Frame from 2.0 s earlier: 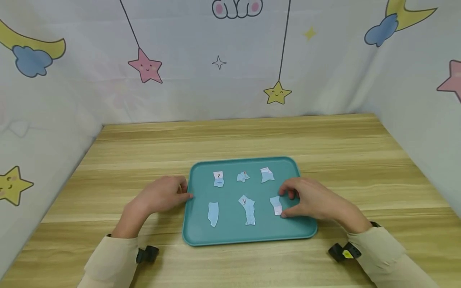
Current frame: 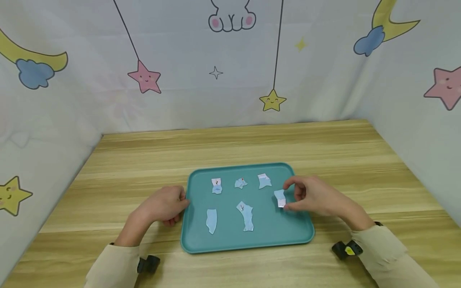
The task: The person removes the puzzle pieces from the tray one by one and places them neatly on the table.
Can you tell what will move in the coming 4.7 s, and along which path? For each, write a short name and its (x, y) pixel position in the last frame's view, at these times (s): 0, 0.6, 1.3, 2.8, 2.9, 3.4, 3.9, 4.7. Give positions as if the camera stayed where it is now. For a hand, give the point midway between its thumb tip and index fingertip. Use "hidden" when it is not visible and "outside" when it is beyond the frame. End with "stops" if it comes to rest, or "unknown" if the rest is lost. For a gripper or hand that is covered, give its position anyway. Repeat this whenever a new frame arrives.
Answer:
small blue and pink puzzle piece: (280, 198) (296, 183) (306, 178) (307, 170) (308, 169) (306, 167) (302, 167) (299, 167)
right hand: (280, 199) (295, 184) (304, 179) (306, 170) (306, 170) (304, 168) (300, 167) (297, 167)

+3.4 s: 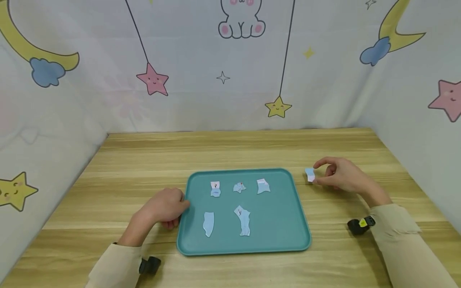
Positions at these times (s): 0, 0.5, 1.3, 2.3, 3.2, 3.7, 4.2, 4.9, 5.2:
right hand: (308, 175) (304, 174) (301, 174) (301, 174) (294, 171) (273, 189) (257, 204) (246, 219) (245, 221)

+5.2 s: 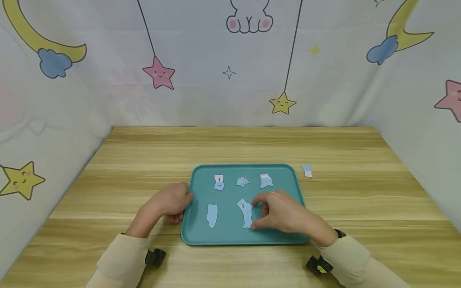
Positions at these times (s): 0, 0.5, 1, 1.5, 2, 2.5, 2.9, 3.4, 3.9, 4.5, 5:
long blue puzzle piece with red mark: (246, 213) (247, 213) (246, 213) (247, 213) (248, 211) (252, 207) (255, 201) (263, 194) (271, 187) (280, 182) (283, 182)
right hand: (248, 216) (248, 216) (248, 216) (247, 215) (250, 213) (254, 209) (257, 203) (264, 196) (273, 190) (281, 186) (284, 185)

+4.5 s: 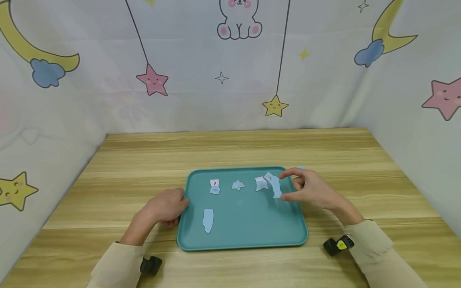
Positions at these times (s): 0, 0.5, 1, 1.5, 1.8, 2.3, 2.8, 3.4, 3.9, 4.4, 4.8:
long blue puzzle piece with red mark: (274, 184) (277, 183) (281, 182) (287, 179) (291, 177) (298, 176) (307, 172) (315, 172) (320, 172) stops
right hand: (275, 188) (278, 187) (282, 185) (287, 183) (291, 182) (297, 179) (306, 176) (314, 174) (319, 174) stops

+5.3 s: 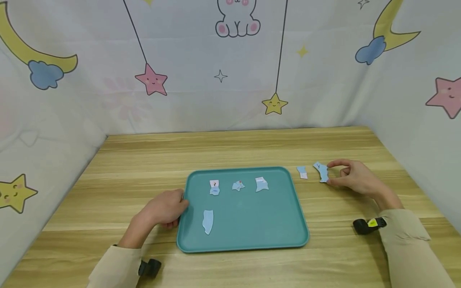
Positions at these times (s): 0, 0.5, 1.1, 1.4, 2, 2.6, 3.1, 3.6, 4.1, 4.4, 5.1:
right hand: (321, 173) (320, 173) (320, 172) (320, 173) (321, 172) (321, 168) (322, 161) (316, 158) (306, 161) (299, 164) (285, 172)

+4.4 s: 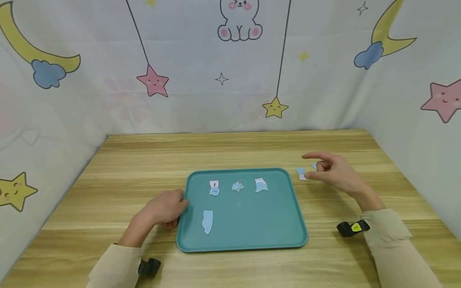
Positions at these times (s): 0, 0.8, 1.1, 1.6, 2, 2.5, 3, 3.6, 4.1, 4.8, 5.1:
right hand: (298, 166) (285, 173) (279, 176) (272, 182) (263, 187) (252, 192) (248, 194) (233, 202) (224, 210) (214, 214) (211, 215)

